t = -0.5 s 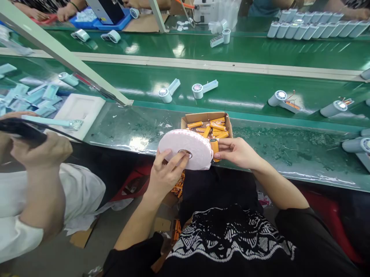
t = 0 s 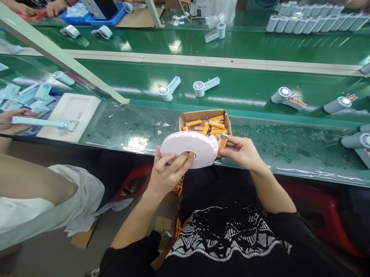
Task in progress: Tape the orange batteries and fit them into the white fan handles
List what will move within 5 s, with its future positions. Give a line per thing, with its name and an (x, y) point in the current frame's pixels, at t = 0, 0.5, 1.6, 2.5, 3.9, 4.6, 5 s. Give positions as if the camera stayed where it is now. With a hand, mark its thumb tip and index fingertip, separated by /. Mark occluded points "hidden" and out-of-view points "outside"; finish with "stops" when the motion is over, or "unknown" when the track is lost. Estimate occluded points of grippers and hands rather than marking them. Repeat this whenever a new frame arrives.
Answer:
white foam tape roll: (188, 150) (181, 151) (197, 146) (194, 142) (142, 143) stops
orange battery: (223, 144) (233, 142) (237, 154) (248, 139) (344, 138) (263, 81) (253, 93)
white fan handle: (205, 86) (205, 86) (205, 86) (205, 86) (242, 84) (246, 95) (246, 96)
left hand: (179, 162)/(195, 160) (181, 164)/(188, 158) (219, 156)/(221, 156) (207, 159)/(194, 138) (240, 96)/(235, 89) (238, 96)/(238, 97) (242, 96)/(244, 96)
right hand: (217, 153)/(213, 140) (223, 147)/(223, 137) (219, 155)/(216, 149) (230, 143)/(236, 134) (322, 141)/(348, 153) (252, 98)/(253, 89) (250, 104)/(247, 100)

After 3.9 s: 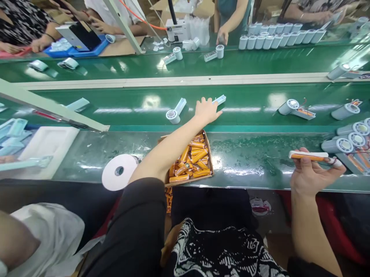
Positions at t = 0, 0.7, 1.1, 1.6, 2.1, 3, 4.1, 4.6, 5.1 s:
white foam tape roll: (120, 172) (120, 172) (120, 172) (120, 172) (120, 172) (101, 196) (135, 173) (148, 175) (150, 175)
orange battery: (309, 156) (228, 103) (224, 112) (220, 120) (213, 135) stops
white fan handle: (216, 102) (220, 113) (221, 114) (228, 111) (201, 132) stops
left hand: (218, 111)/(214, 105) (217, 111)/(218, 112) (222, 110)/(224, 110) (224, 109)/(227, 109) (190, 127)/(188, 128) (126, 204)/(106, 200) (152, 189)/(135, 177) (162, 193)/(147, 179) (159, 195)/(152, 181)
right hand: (297, 154)/(325, 164) (229, 113)/(229, 104) (230, 118)/(227, 114) unknown

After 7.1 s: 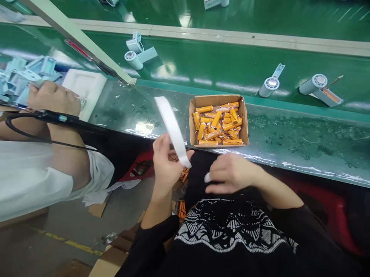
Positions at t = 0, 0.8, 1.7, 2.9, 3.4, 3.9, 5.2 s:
white foam tape roll: (172, 131) (194, 136) (213, 135) (163, 123) (163, 123) (163, 123) (166, 130)
orange battery: hidden (232, 125) (271, 133) (359, 139) (309, 73) (290, 86) (316, 86)
white fan handle: (271, 82) (271, 82) (271, 82) (323, 71) (284, 80) (283, 84) (305, 80)
left hand: (193, 151)/(175, 132) (193, 150)/(198, 140) (219, 152)/(220, 140) (290, 87)/(287, 78) (269, 85)/(268, 89) (277, 81)/(276, 85) (166, 148)/(167, 139)
right hand: (208, 184)/(215, 182) (232, 132)/(229, 122) (249, 138)/(256, 120) (334, 142)/(367, 139) (302, 78)/(308, 70) (285, 93)/(282, 88) (188, 168)/(189, 170)

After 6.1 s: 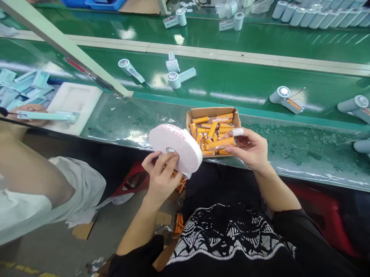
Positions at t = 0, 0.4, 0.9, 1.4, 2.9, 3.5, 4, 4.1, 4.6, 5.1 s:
white foam tape roll: (175, 148) (192, 150) (202, 149) (171, 137) (159, 112) stops
orange battery: (221, 143) (247, 146) (294, 147) hidden (345, 69) (251, 76) hidden hidden hidden (247, 88)
white fan handle: (180, 78) (180, 78) (180, 78) (180, 78) (231, 87) (238, 86) (229, 85) (233, 90) (233, 88) (241, 89)
left hand: (174, 165)/(178, 158) (182, 163)/(199, 157) (211, 163)/(212, 153) (181, 156)/(181, 146) (226, 87)/(222, 81) (230, 91)/(230, 92) (231, 83)/(233, 83) (234, 83)/(236, 81) (238, 83)/(238, 85) (240, 86)/(242, 87)
right hand: (224, 150)/(226, 136) (226, 158)/(229, 149) (256, 146)/(255, 136) (320, 123)/(349, 110) (285, 103)/(291, 99) (240, 92)/(242, 89) (228, 94)/(232, 92) (231, 91)/(236, 89) (231, 90)/(239, 94) (249, 95)/(247, 96)

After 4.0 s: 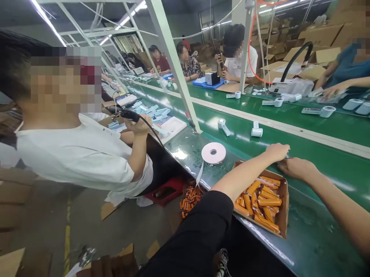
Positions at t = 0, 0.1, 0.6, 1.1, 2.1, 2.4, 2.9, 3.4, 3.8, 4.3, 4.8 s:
white foam tape roll: (213, 152) (213, 152) (213, 152) (213, 152) (212, 154) (213, 153) (211, 183) (213, 178) (230, 190) (238, 193) (244, 199)
orange battery: hidden hidden hidden (305, 173) (321, 191) stops
orange battery: hidden hidden hidden hidden hidden hidden hidden hidden (278, 187) (282, 197) (287, 212)
white fan handle: (283, 159) (287, 165) (287, 164) (296, 168) (310, 182) stops
left hand: (284, 154)/(286, 154) (288, 156)/(290, 154) (292, 158)/(292, 158) (294, 160)/(297, 161) (203, 171)/(209, 157) (201, 164)/(210, 154) (206, 194)/(210, 184) (213, 201)/(213, 181) (222, 208)/(229, 197) (226, 210)/(236, 199) (227, 211)/(243, 206)
right hand: (279, 163)/(284, 163) (283, 161)/(289, 162) (283, 160)/(292, 168) (304, 173)/(301, 173) unknown

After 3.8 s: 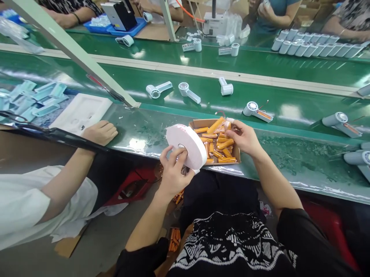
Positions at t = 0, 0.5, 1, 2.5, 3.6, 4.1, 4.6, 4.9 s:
white foam tape roll: (186, 147) (194, 147) (201, 149) (172, 139) (172, 136) stops
orange battery: (228, 127) (230, 132) (234, 140) (308, 161) (312, 162) (321, 142) (272, 104) (270, 108)
white fan handle: (225, 87) (225, 87) (225, 87) (225, 87) (269, 91) (270, 100) (267, 100) (266, 102)
left hand: (188, 166)/(189, 154) (192, 166)/(197, 152) (193, 165)/(204, 155) (175, 132)/(173, 124) (240, 105)/(240, 94) (242, 111)/(248, 110) (255, 104)/(253, 106) (256, 103)/(256, 104)
right hand: (224, 133)/(219, 126) (229, 134)/(228, 120) (230, 146)/(237, 138) (301, 161)/(314, 156) (309, 164)/(319, 160) (313, 144)/(328, 136) (269, 106)/(272, 99) (268, 111)/(266, 109)

